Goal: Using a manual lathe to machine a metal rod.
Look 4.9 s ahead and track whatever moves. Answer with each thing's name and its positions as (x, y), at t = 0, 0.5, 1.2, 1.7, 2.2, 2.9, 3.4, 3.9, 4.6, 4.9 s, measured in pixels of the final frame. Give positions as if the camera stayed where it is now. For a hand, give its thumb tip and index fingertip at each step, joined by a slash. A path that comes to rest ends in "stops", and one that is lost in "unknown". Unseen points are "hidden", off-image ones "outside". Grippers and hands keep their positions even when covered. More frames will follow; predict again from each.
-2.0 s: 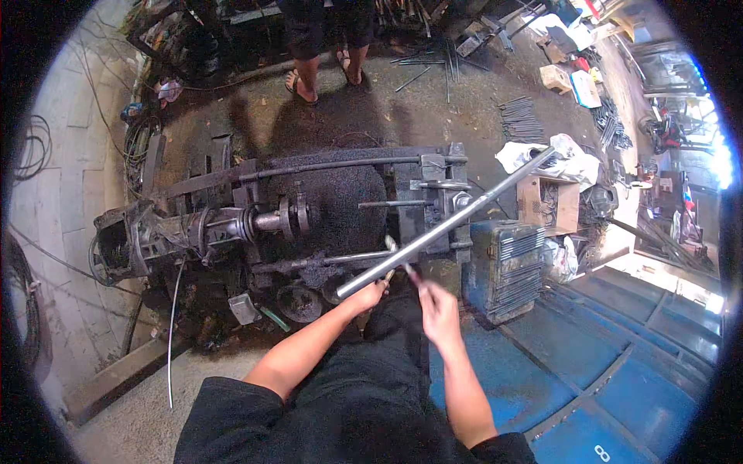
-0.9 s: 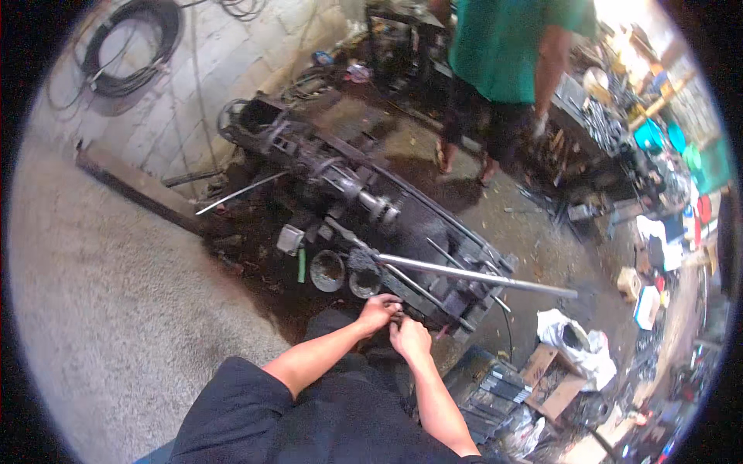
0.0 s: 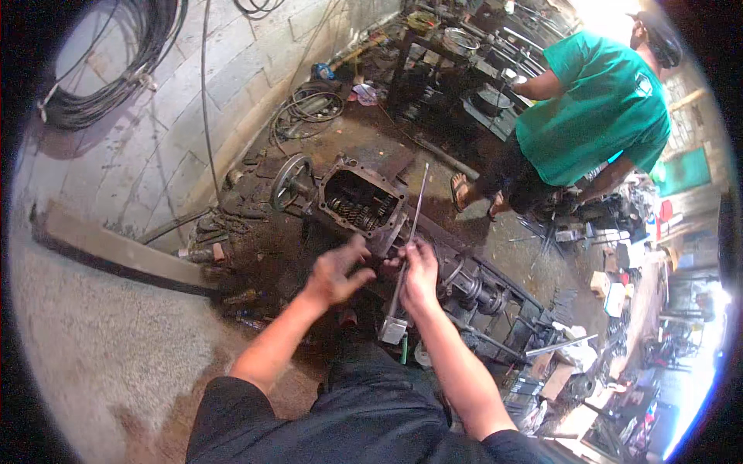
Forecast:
long thin metal rod: (409, 246) (380, 270) (369, 249) (371, 251) (389, 232) (358, 187) (382, 216) (402, 241) (431, 328) (430, 331)
left hand: (367, 269)/(362, 237) (314, 166)/(303, 141) (310, 165)/(305, 152) (306, 179)/(303, 163) (303, 178)/(301, 164) (305, 179)/(301, 163) (305, 180)/(300, 163) (306, 182)/(301, 161) (363, 271)/(367, 260) (416, 317)/(426, 305)
right hand: (410, 247)/(406, 238) (381, 264)/(386, 254) (367, 239)/(377, 224) (365, 245)/(374, 237) (409, 257)/(409, 251) (381, 174)/(381, 175) (381, 197)/(386, 202) (419, 259)/(425, 256) (431, 343)/(428, 337) (428, 338)/(421, 333)

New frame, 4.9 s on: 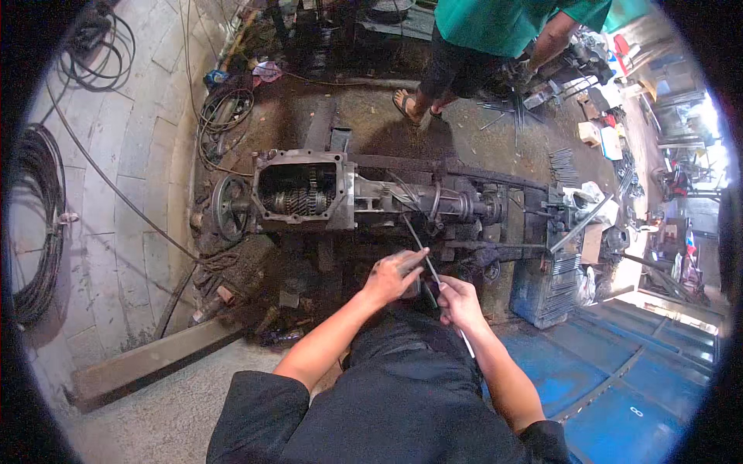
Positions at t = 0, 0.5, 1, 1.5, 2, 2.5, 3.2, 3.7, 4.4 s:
long thin metal rod: (438, 280) (423, 276) (392, 282) stops
green switch lever: (428, 295) (428, 295) (428, 295) (420, 287) hidden hidden (452, 283) stops
left hand: (419, 268)/(423, 250) (414, 250)/(414, 237) (415, 284)/(403, 271) (421, 286)/(422, 290) (465, 188)/(454, 185) (459, 184)/(449, 184) (456, 192)/(451, 183) (459, 191)/(453, 181) (461, 189)/(455, 179)
right hand: (441, 284)/(433, 280) (416, 263)/(410, 271) (474, 277)/(467, 275) (567, 223)/(576, 210) (554, 216)/(560, 203) (552, 218)/(556, 202) (547, 218)/(553, 201) stops

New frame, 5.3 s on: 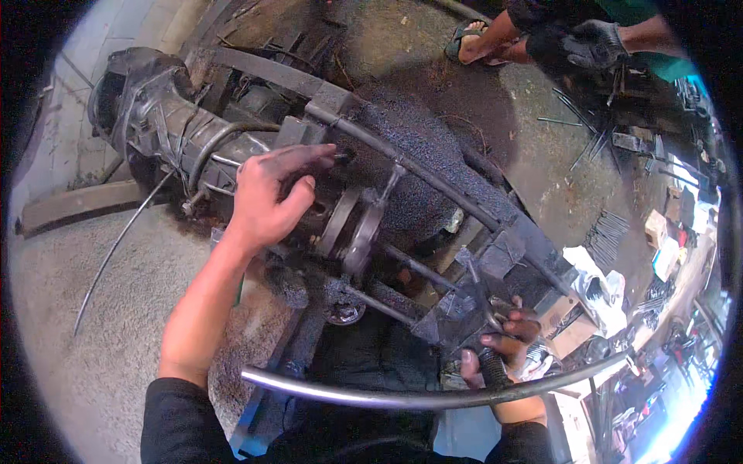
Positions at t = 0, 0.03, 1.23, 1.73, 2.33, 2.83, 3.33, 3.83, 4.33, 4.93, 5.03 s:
sliding lathe vise with long T-handle: (485, 354) (486, 355) (499, 340) (492, 345) (486, 346) (494, 358) (486, 341) (487, 331) (481, 340) (477, 338) (474, 338)
green switch lever: (239, 290) (239, 290) hidden hidden hidden hidden (229, 294) (241, 272) (243, 271) stops
left hand: (309, 184)/(328, 148) (309, 183)/(328, 146) (309, 184)/(327, 143) (304, 171)/(320, 134) (319, 163)/(323, 134) (336, 165)/(337, 135) (237, 309)/(225, 290) (250, 296)/(244, 278) (246, 288)/(242, 277) stops
right hand: (465, 347)/(487, 344) (462, 348)/(485, 344) (482, 339)/(505, 326) (463, 335)/(483, 330) (464, 337)/(494, 317) (523, 369)/(526, 370) (488, 317)/(514, 297) (478, 311)/(507, 283) (476, 319)/(505, 294) stops

